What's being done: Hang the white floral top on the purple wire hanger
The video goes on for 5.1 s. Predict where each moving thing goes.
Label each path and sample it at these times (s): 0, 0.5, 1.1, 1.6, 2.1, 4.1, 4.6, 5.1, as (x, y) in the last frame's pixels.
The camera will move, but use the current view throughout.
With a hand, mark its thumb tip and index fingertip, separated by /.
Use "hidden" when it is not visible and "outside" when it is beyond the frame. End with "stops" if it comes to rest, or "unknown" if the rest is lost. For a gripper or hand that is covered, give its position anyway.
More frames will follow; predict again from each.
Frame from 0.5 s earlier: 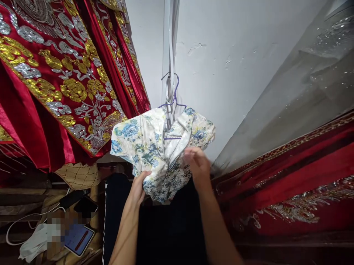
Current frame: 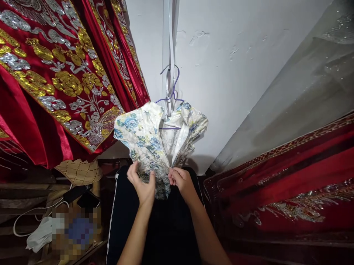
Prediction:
white floral top: (159, 146) (172, 138) (169, 144) (167, 145) (174, 144) (171, 162) (184, 149) (186, 188)
purple wire hanger: (169, 103) (169, 103) (169, 103) (169, 103) (169, 103) (181, 104) (172, 96) (167, 132)
left hand: (154, 171)/(141, 161) (173, 171)/(169, 163) (178, 172)/(176, 172) (164, 109)/(165, 111) (130, 146)/(131, 145) (142, 116)/(151, 109) (142, 107)/(139, 104) (165, 121)/(163, 124)
right hand: (170, 168)/(169, 179) (172, 155)/(171, 167) (186, 104)/(182, 117) (174, 133)/(171, 142) (175, 162)/(173, 173) (207, 142)/(214, 118) (219, 112)/(204, 115) (189, 174)/(184, 173)

